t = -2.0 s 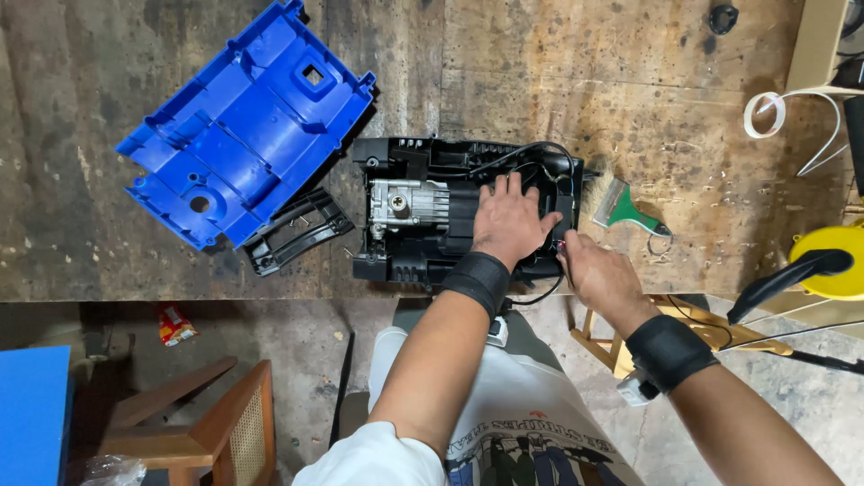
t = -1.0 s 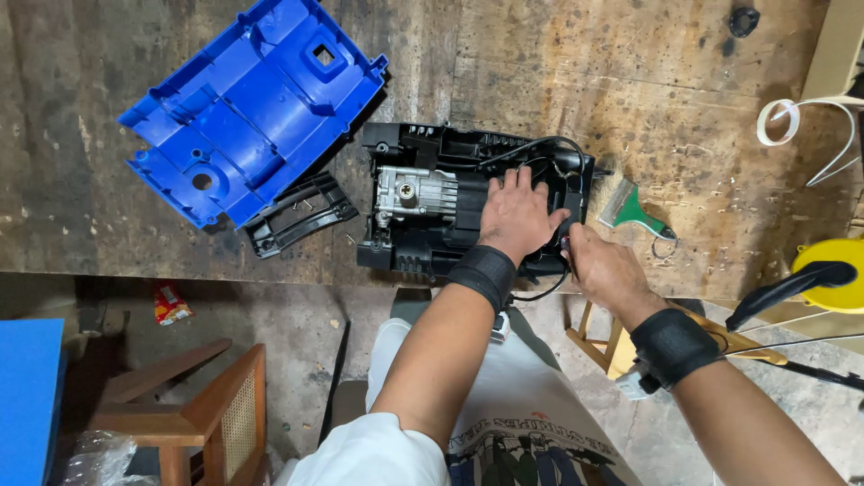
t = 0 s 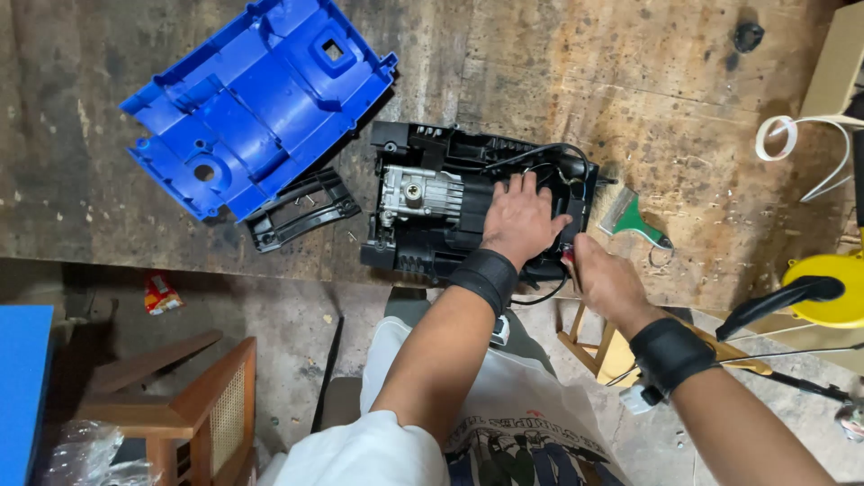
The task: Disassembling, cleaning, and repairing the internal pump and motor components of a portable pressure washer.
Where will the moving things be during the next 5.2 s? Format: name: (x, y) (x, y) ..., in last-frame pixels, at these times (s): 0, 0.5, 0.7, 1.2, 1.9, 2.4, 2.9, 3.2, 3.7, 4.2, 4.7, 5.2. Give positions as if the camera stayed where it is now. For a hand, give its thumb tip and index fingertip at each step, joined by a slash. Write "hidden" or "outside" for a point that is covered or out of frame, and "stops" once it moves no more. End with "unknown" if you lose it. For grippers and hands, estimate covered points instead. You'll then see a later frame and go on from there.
red-handled screwdriver: (568, 252) (571, 256) (566, 256) (572, 249) (570, 247) (568, 245) (565, 245) (576, 251) (586, 199) (574, 197) stops
right hand: (564, 261)/(578, 252) (570, 264)/(584, 249) (563, 263)/(576, 253) (562, 255)/(578, 242) (571, 257)/(576, 248) (562, 255)/(579, 236) (555, 252)/(572, 244) (569, 257)/(585, 239) (580, 208)/(586, 187) (575, 203)/(580, 187) (583, 210)/(581, 191) (572, 213)/(576, 189)

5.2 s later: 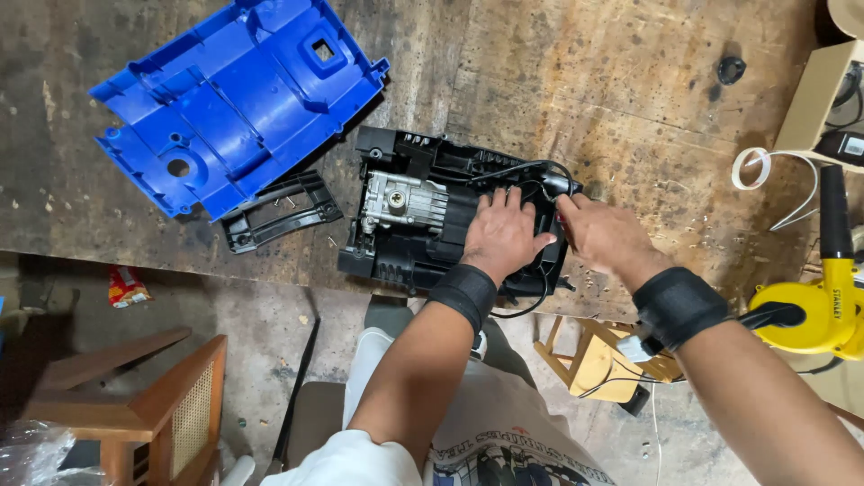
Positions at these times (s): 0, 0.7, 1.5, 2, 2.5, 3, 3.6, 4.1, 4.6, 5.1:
green-handled paint brush: (617, 228) (617, 228) (617, 228) (617, 228) (617, 228) (617, 228) (617, 228) (617, 228) (607, 222) (653, 238)
red-handled screwdriver: (563, 219) (562, 219) hidden hidden (559, 219) (572, 210) (561, 245) (586, 261) hidden hidden
black pressure washer body with pump and motor: (458, 216) (460, 216) (460, 218) (455, 211) (454, 209) (449, 205) (461, 207) (484, 218) stops
left hand: (550, 239)/(522, 211) (551, 239)/(522, 211) (549, 239)/(521, 210) (545, 241)/(519, 212) (544, 237)/(517, 206) (540, 232)/(514, 201) (539, 236)/(521, 201) (482, 277)/(477, 251) (354, 373)/(338, 384) (343, 258)/(318, 227)
right hand: (565, 230)/(570, 206) (567, 226)/(573, 209) (572, 227)/(569, 207) (565, 232)/(566, 210) (558, 227)/(572, 209) (563, 214)/(580, 208) (555, 250)/(554, 243) (582, 267)/(584, 257) (598, 236)/(610, 216) (658, 234)/(664, 222)

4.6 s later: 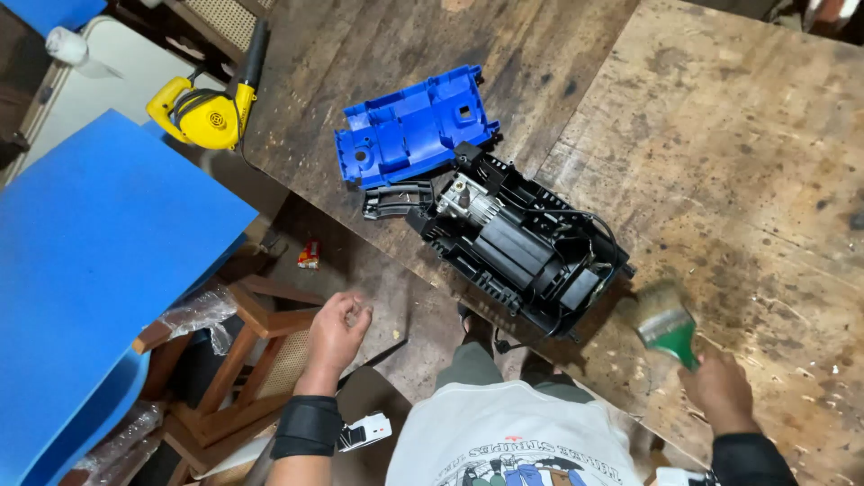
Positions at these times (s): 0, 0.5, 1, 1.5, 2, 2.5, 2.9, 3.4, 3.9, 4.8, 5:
green-handled paint brush: (671, 333) (709, 351) (637, 285) (581, 340) (617, 286) (565, 230) (556, 255) (566, 272) (572, 274) (564, 272) (581, 262)
black pressure washer body with pump and motor: (521, 248) (521, 248) (507, 245) (515, 256) (486, 218) (479, 222) (502, 248) (505, 249) (511, 258) (510, 260) (501, 238)
left hand: (369, 310)/(356, 315) (396, 211)/(392, 189) (481, 184)/(494, 180) (503, 184)/(506, 181) (456, 170)/(470, 150) (449, 172)/(462, 157) (479, 173)/(484, 176) (473, 173)/(483, 174) (494, 177)/(494, 179) (477, 201)/(476, 203) (462, 178)/(477, 172)
right hand: (678, 369)/(700, 354) (741, 375)/(755, 365) (649, 296)/(670, 296) (594, 364)/(619, 364) (616, 309)/(634, 275) (568, 259)/(577, 223) (568, 292)/(569, 254) (572, 299)/(579, 258) (575, 304)/(586, 262) (569, 309)/(577, 265) (585, 262)/(606, 260)

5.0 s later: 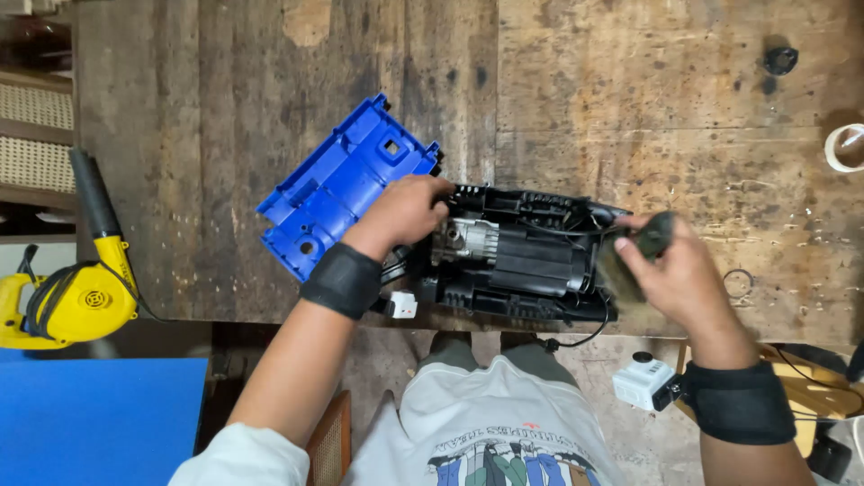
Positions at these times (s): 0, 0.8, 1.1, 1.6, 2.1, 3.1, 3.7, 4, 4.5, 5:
green-handled paint brush: (635, 257) (485, 221) (466, 214) (478, 194) (546, 206) (524, 212) (477, 247) (554, 252) (498, 251) (456, 289)
black pressure washer body with pump and motor: (520, 257) (525, 248) (531, 240) (528, 238) (522, 243) (508, 244) stops
left hand: (444, 215)/(451, 197) (455, 252)/(421, 203) (467, 249)/(443, 220) (463, 248)/(439, 216) (460, 242)/(437, 211) (422, 244)/(422, 231) (394, 273)/(394, 255) (375, 279)/(379, 263) (365, 300)/(367, 282) (402, 301)/(392, 266)
right hand: (621, 244)/(633, 229) (498, 245)/(478, 222) (478, 227)/(454, 201) (495, 206)/(477, 184) (536, 215)/(545, 195) (507, 216)/(519, 200) (478, 258)/(472, 236) (573, 272)/(552, 240) (500, 266)/(489, 237) (467, 303)/(446, 284)

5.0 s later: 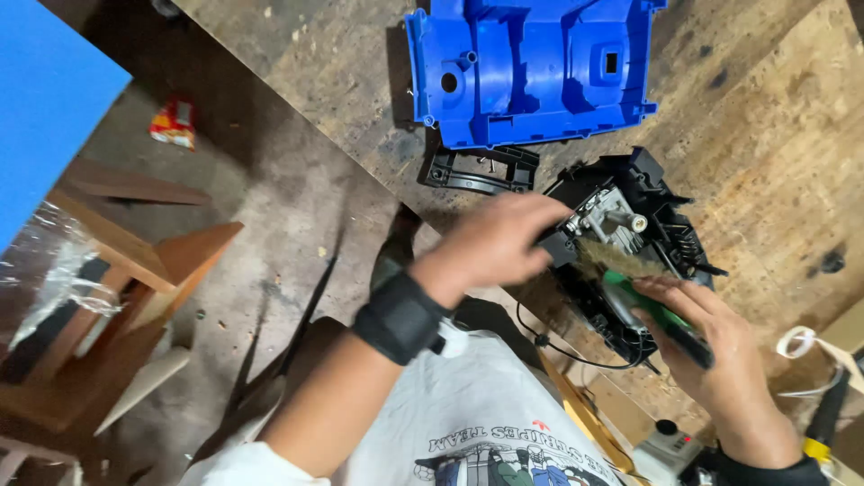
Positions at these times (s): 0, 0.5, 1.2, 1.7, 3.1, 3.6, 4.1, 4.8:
green-handled paint brush: (641, 294) (536, 173) (489, 132) (536, 188) (571, 358) (608, 267) (578, 254) (652, 276)
left hand: (545, 255)/(566, 214) (569, 214)/(553, 187) (514, 170)/(475, 168) (541, 225)/(529, 191) (563, 321)/(585, 305) (458, 122)/(472, 93) (400, 104)/(410, 71) (380, 89)/(393, 55)
right hand: (639, 313)/(637, 283) (734, 362)/(733, 360) (704, 375)/(702, 372) (712, 386)/(709, 383) (566, 347)/(571, 296) (587, 270)/(601, 239) (556, 266)/(566, 257) (620, 273)/(617, 292)

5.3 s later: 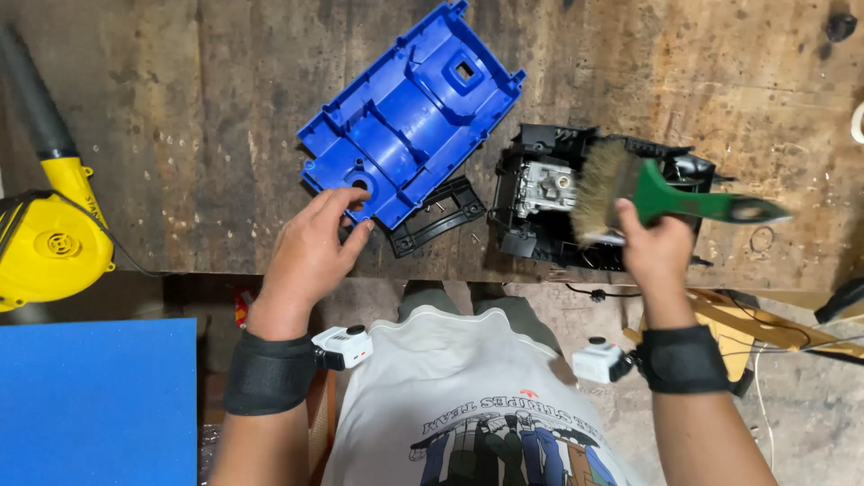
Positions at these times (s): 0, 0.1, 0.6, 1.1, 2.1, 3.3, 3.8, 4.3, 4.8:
green-handled paint brush: (659, 198) (621, 203) (592, 239) (534, 165) (550, 189) (661, 201) (630, 253) (626, 215) (565, 238)
left hand: (370, 226)/(365, 195) (384, 218)/(380, 188) (555, 262)/(565, 244) (529, 196)/(515, 176) (521, 201)/(529, 173) (530, 173)/(541, 134) (530, 173)/(530, 144) (535, 172)/(534, 156) (513, 161)/(546, 146)
right hand: (621, 203)/(633, 207) (587, 212)/(600, 219) (602, 267)/(609, 234) (659, 251)/(670, 230) (599, 225)/(614, 183) (632, 219)/(654, 178) (646, 275)/(626, 247) (614, 238)/(639, 207) (589, 244)/(573, 222)

